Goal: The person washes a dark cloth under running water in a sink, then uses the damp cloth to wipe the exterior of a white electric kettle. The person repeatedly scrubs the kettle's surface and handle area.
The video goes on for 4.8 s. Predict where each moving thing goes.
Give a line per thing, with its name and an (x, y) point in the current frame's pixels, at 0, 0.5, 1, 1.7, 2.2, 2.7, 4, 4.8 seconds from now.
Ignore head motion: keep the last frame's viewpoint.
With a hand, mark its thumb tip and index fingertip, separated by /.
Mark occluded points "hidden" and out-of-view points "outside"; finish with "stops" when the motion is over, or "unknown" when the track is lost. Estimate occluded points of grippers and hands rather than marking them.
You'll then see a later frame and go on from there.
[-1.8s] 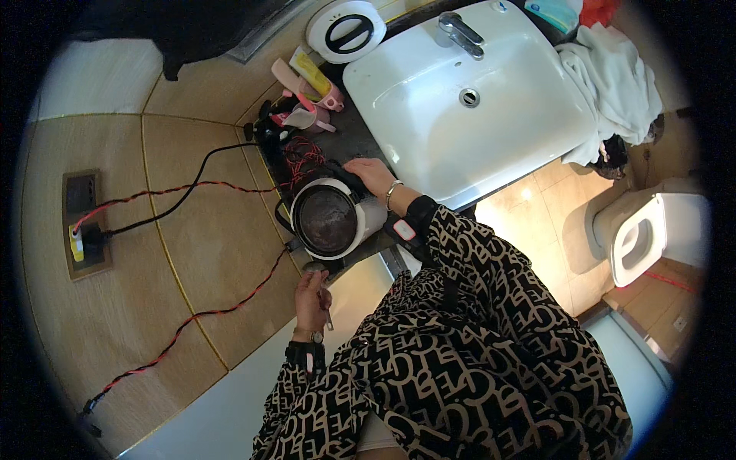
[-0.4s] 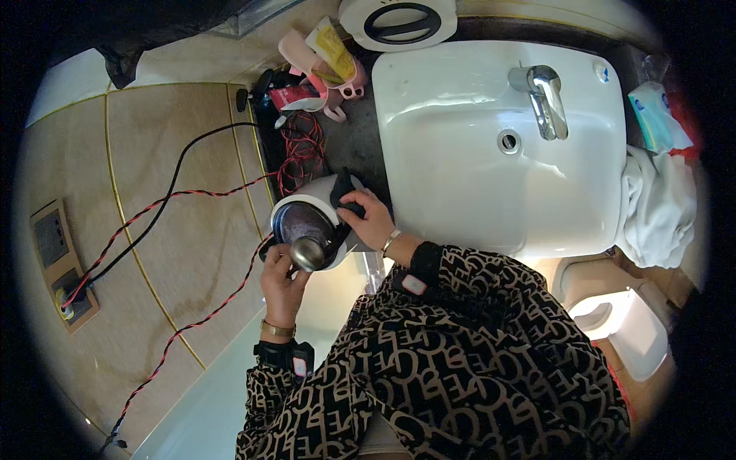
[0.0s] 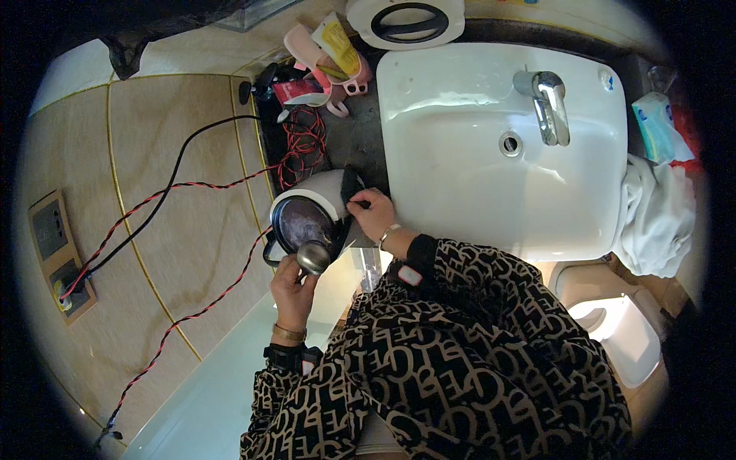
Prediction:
dark cloth: (353, 189) (354, 192) (353, 193) (338, 173) (347, 173) (339, 171) (363, 181) (345, 190)
right hand: (348, 207)/(352, 203) (347, 210)/(352, 206) (348, 207)/(353, 203) (336, 184)/(337, 181) (347, 185)/(348, 184) (339, 184)/(340, 182) (359, 195)/(358, 187) (351, 200)/(347, 190)

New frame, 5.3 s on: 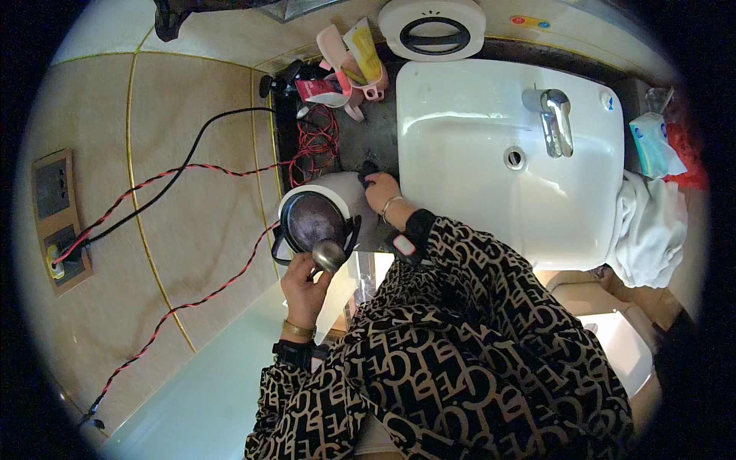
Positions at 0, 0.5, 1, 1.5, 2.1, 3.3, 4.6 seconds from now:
dark cloth: (367, 171) (325, 178) (350, 186) (361, 173) (366, 196) (365, 194) (328, 183)
small metal ladle: (328, 256) (327, 256) (329, 258) (327, 257) (325, 257) (332, 273) (339, 277)
left hand: (330, 268)/(322, 259) (328, 268)/(321, 258) (329, 271)/(322, 260) (329, 269)/(321, 259) (327, 269)/(320, 261) (333, 281)/(326, 273) (335, 290)/(329, 280)
right hand: (368, 185)/(362, 181) (330, 186)/(326, 183) (350, 194)/(350, 193) (359, 180)/(358, 176) (367, 209)/(360, 206) (361, 205)/(360, 194) (336, 196)/(322, 188)

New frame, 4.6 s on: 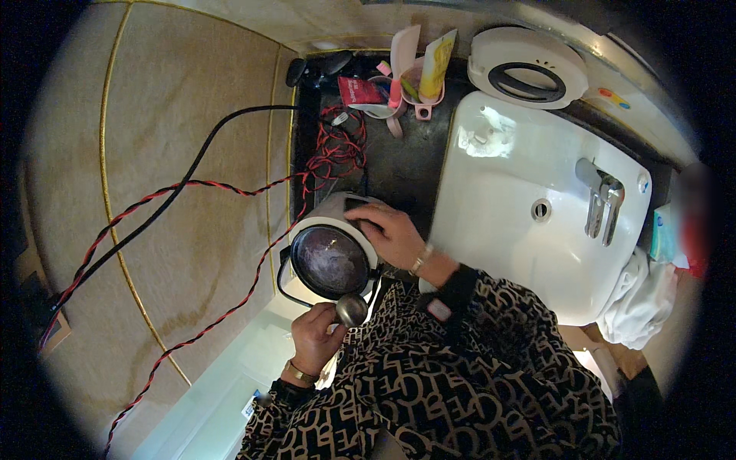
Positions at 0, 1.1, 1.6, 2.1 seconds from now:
dark cloth: (355, 207) (324, 190) (315, 205) (306, 213)
right hand: (362, 224)/(347, 212) (328, 196)/(330, 194) (340, 210)/(326, 207) (335, 212)/(320, 214)

